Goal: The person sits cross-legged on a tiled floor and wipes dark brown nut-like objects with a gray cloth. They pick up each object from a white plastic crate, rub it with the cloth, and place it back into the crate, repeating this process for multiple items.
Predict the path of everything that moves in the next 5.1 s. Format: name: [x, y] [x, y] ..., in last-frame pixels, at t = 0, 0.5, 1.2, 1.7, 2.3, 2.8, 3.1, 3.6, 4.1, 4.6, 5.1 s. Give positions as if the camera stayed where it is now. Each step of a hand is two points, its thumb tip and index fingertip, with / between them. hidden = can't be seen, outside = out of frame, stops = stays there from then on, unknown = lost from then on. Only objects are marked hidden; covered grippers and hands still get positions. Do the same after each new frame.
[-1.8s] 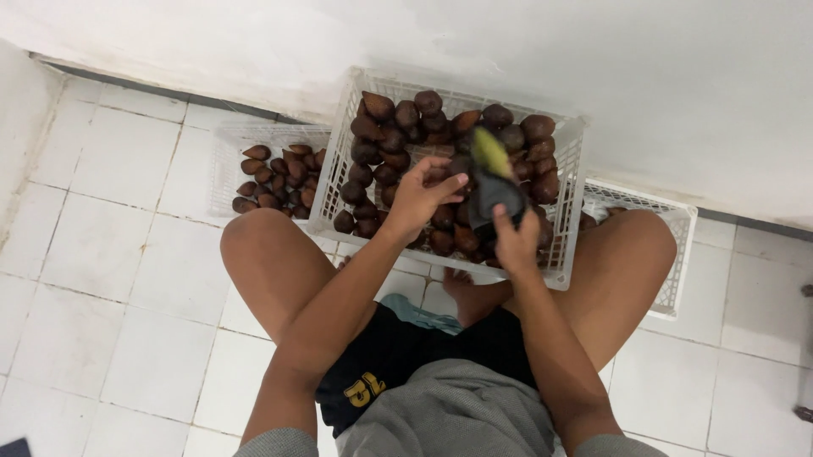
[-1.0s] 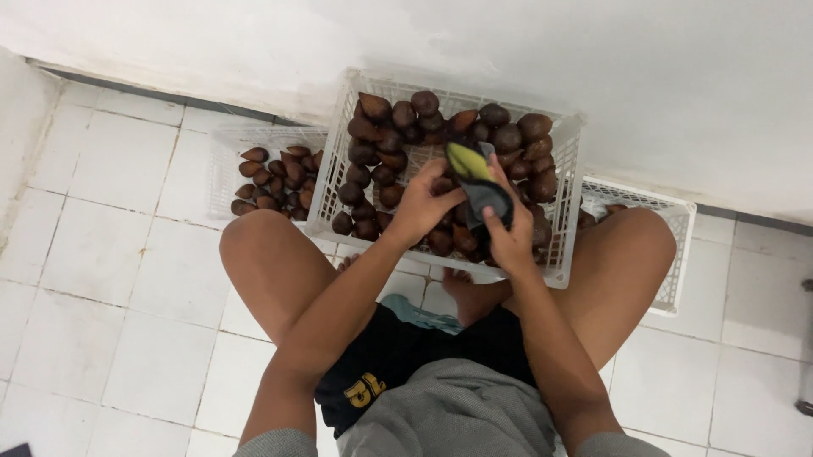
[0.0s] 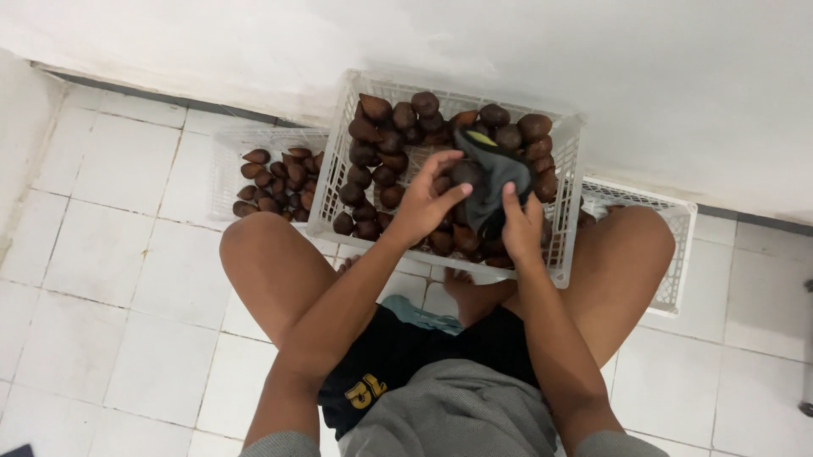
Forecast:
gray cloth with yellow-green lining: [495, 178] [492, 182] [513, 183] [498, 187] [513, 173] [492, 172] [505, 171] [499, 171] [502, 166] [492, 168] [487, 172]
left hand: [472, 188]/[463, 155] [475, 195]/[463, 159] [453, 172]/[458, 152] [465, 184]/[455, 145] [461, 172]/[451, 155] [470, 179]/[472, 164] [464, 173]/[460, 158] [454, 171]/[466, 164] [458, 173]/[465, 156] [468, 188]/[465, 159] [469, 191]/[470, 165]
right hand: [511, 183]/[502, 173] [503, 189]/[500, 183] [531, 205]/[521, 194] [512, 208]/[499, 210] [541, 184]/[523, 170] [510, 178]/[496, 167] [523, 192]/[515, 179] [515, 177]/[503, 169] [520, 176]/[509, 167] [507, 185]/[497, 174] [498, 189]/[497, 181]

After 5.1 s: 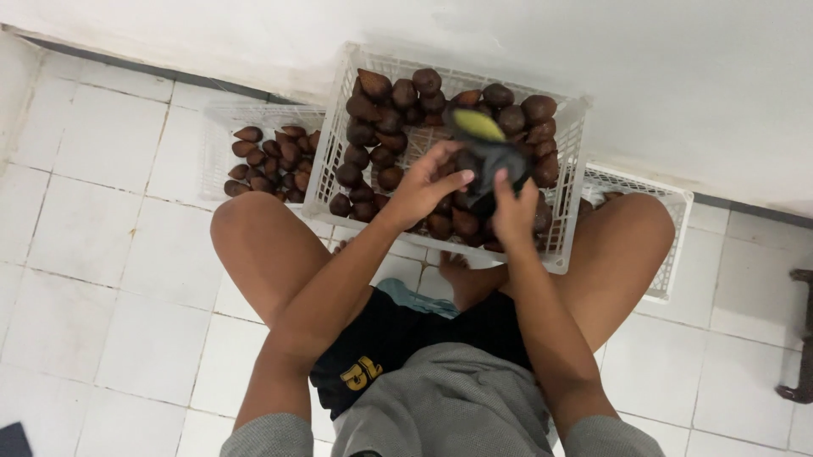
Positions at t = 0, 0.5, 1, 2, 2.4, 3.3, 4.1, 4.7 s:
gray cloth with yellow-green lining: [489, 155] [463, 164] [513, 162] [469, 146] [430, 151] [138, 82] [279, 165] [220, 79]
dark brown salak fruit: [462, 164] [463, 163] [464, 162] [441, 161] [403, 159] [125, 85] hidden hidden
left hand: [471, 175]/[473, 147] [465, 178]/[471, 150] [447, 150]/[466, 142] [430, 140]/[449, 154] [376, 135]/[386, 152] [33, 128]/[36, 123] [63, 109]/[57, 110] [112, 112]/[99, 72]
right hand: [500, 172]/[500, 164] [466, 187]/[484, 150] [511, 197]/[546, 197] [479, 161]/[480, 149] [412, 174]/[430, 151] [112, 77]/[155, 73] [262, 159]/[284, 145] [210, 75]/[228, 57]

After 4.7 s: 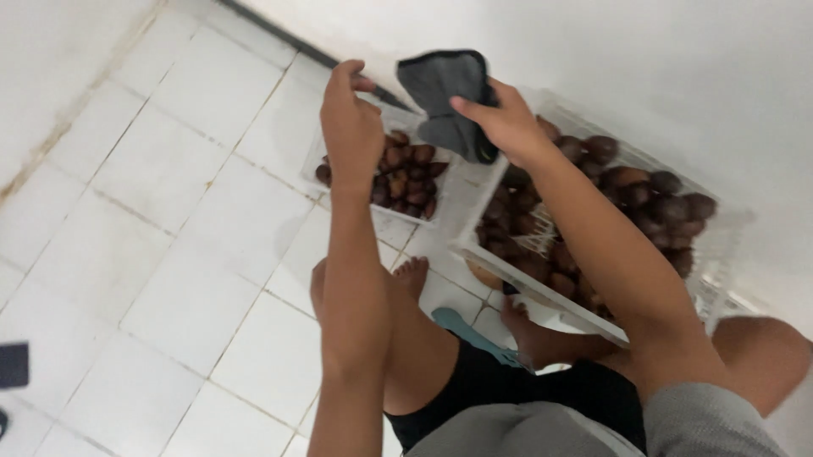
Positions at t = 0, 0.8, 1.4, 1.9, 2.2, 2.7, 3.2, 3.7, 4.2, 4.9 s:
gray cloth with yellow-green lining: [448, 102] [782, 279] [739, 283] [736, 272] [717, 261] [688, 262] [668, 265] [704, 273] [696, 274] [672, 261]
reddish-brown salak fruit: hidden hidden [615, 271] [660, 249] [662, 250] [674, 278] [645, 261] [646, 263] [637, 268] [666, 271]
left hand: [353, 105]/[362, 65] [611, 233]/[616, 221] [586, 283]/[609, 283] [660, 255]/[661, 225] [667, 256]/[670, 230] [668, 275]/[679, 259] [657, 266]/[648, 240] [659, 272]/[659, 247] [662, 273]/[661, 253] [667, 270]/[667, 256]
right hand: [452, 98]/[458, 81] outside/[809, 284] [777, 297]/[765, 286] [782, 295]/[763, 278] [728, 295]/[738, 282] [729, 284]/[698, 266] [672, 289]/[664, 277] [708, 284]/[697, 270] [695, 300]/[713, 271] [690, 280]/[681, 263]

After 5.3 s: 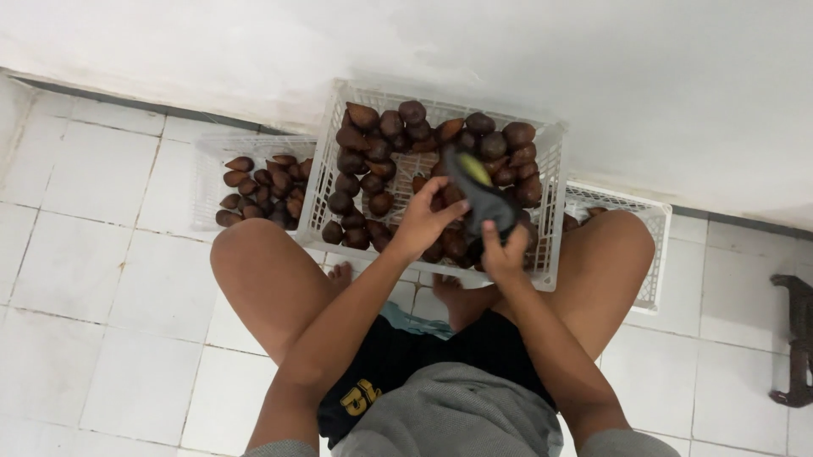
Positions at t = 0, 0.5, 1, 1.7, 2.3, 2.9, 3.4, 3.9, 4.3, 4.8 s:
gray cloth with yellow-green lining: [481, 196] [506, 184] [492, 186] [488, 189] [477, 193] [482, 194] [492, 191] stops
reddish-brown salak fruit: [452, 197] [450, 193] [464, 195] [457, 195] [453, 202] [460, 202] [471, 200] [477, 205] stops
left hand: [468, 202]/[462, 182] [448, 185]/[458, 174] [469, 198]/[470, 176] [456, 195]/[455, 180] [467, 210]/[462, 189] [467, 207]/[460, 187] [476, 212]/[470, 190] [479, 217]/[480, 194] stops
right hand: [488, 224]/[484, 223] [527, 205]/[522, 191] [509, 197]/[508, 193] [507, 199]/[502, 192] [481, 208]/[479, 201] [490, 206]/[490, 204] [510, 191]/[495, 195] [515, 190]/[501, 206] stops

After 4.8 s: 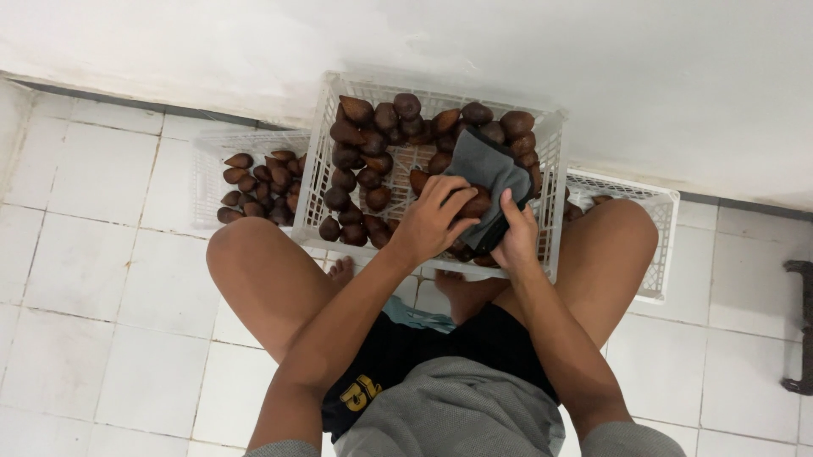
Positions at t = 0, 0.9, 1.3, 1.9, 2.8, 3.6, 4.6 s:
gray cloth with yellow-green lining: [490, 183] [496, 178] [489, 187] [493, 182] [494, 183] [468, 195] [479, 168]
reddish-brown salak fruit: [474, 202] [468, 198] [466, 204] [463, 185] [461, 188] [449, 214] [472, 189]
left hand: [478, 214]/[479, 190] [474, 207]/[485, 190] [463, 212]/[467, 181] [453, 195]/[462, 178] [469, 198]/[469, 170] [462, 219]/[447, 181] [471, 208]/[467, 171]
right hand: [510, 180]/[499, 198] [513, 190]/[500, 189] [510, 191]/[494, 187] [507, 197]/[498, 181] [513, 199]/[501, 182] [473, 207]/[476, 178] [502, 176]/[472, 175]

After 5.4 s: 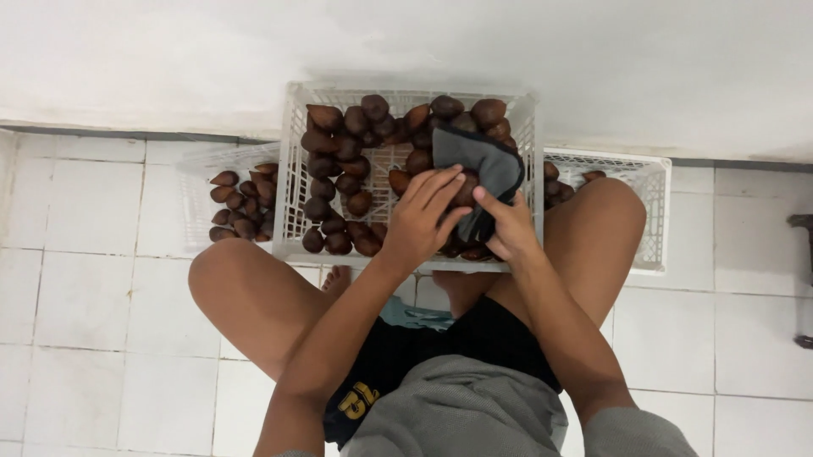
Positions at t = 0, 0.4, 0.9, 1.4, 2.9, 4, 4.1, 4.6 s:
gray cloth with yellow-green lining: [480, 171] [718, 129] [675, 191] hidden [580, 148] [458, 153] [449, 152] [468, 140]
reddish-brown salak fruit: [465, 188] [683, 144] [656, 192] hidden hidden hidden hidden hidden
dark brown salak fruit: hidden hidden hidden hidden [478, 198] [436, 177] [432, 178] [394, 179]
left hand: [471, 206]/[466, 177] [473, 225]/[475, 207] [476, 216]/[483, 206] [478, 219]/[483, 212] [490, 205]/[487, 180] [447, 192]/[439, 159] [445, 191]/[433, 151] [405, 178]/[394, 145]
right hand: [473, 185]/[481, 180] [704, 159]/[692, 137] [672, 189]/[664, 192] [613, 195]/[612, 203] [570, 152]/[577, 146] [485, 183]/[463, 138] [474, 183]/[456, 136] [478, 159]/[482, 130]

